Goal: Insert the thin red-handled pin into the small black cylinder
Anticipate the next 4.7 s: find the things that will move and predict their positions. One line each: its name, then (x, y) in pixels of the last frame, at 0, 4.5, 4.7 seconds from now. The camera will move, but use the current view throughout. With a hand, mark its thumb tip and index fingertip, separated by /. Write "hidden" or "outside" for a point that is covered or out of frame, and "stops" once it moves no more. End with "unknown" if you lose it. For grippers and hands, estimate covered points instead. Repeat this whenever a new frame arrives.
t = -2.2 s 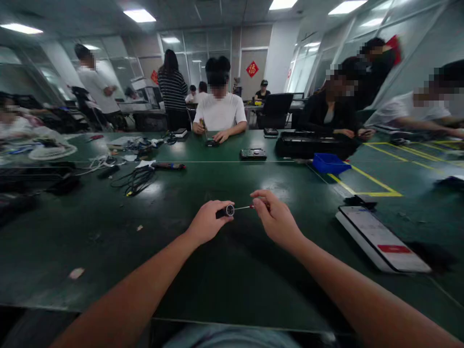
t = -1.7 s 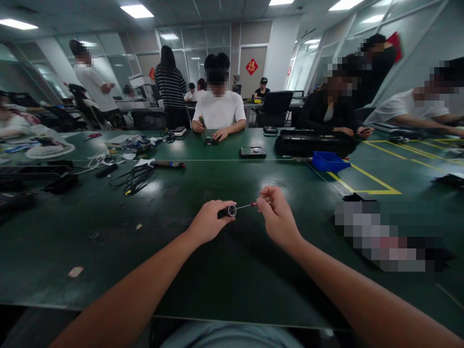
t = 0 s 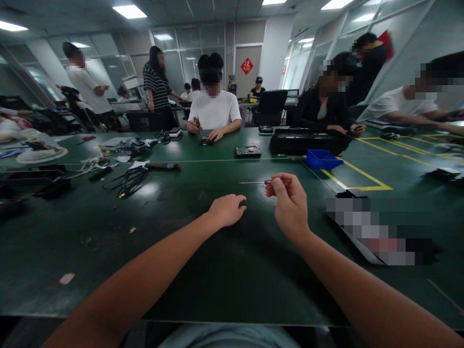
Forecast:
small black cylinder with silver rim: (242, 203) (80, 203) (138, 199)
thin red-handled pin: (260, 182) (252, 189) (251, 189)
left hand: (246, 207)/(246, 201) (84, 197)/(81, 193) (142, 195)/(143, 186)
right hand: (276, 178)/(272, 179) (263, 183)/(261, 185) (263, 183)/(262, 182)

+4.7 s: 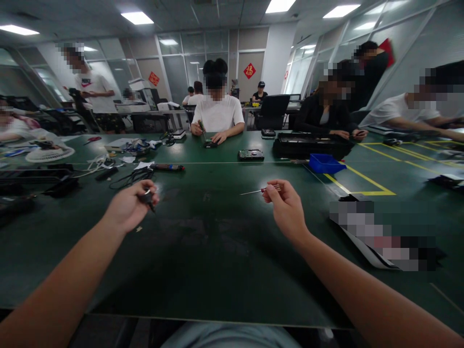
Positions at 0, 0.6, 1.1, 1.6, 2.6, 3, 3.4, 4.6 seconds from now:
small black cylinder with silver rim: (146, 198) (234, 216) (228, 210) stops
thin red-handled pin: (257, 191) (258, 203) (252, 202) (252, 203) stops
left hand: (150, 194)/(151, 186) (231, 228)/(245, 212) (230, 217)/(235, 206) (231, 215)/(235, 202) stops
right hand: (268, 186)/(267, 185) (266, 186)/(266, 195) (264, 195)/(261, 194) (261, 198)/(259, 197) (258, 198)/(257, 200) (256, 198)/(257, 201) (258, 196)/(258, 202) (259, 199)/(254, 197)

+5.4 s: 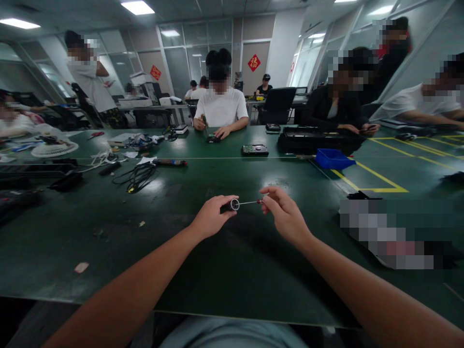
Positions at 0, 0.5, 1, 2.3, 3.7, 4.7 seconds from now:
right hand: (264, 195)/(259, 194) (266, 193)/(260, 196) (267, 194)/(262, 192) (264, 195)/(262, 197) (264, 198)/(261, 199) (271, 186)/(267, 193)

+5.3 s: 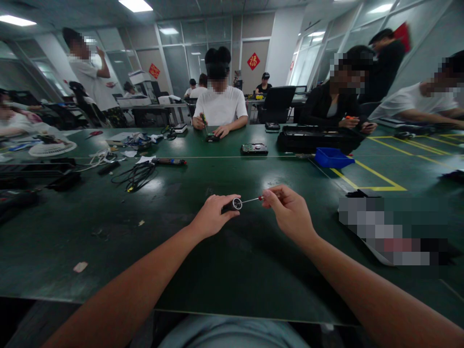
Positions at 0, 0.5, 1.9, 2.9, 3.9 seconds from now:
small black cylinder with silver rim: (234, 205) (233, 207) (233, 204) (233, 211) (234, 215)
left hand: (238, 212)/(240, 197) (236, 213)/(241, 200) (236, 211)/(240, 198) (236, 217)/(240, 206) (236, 216)/(241, 210)

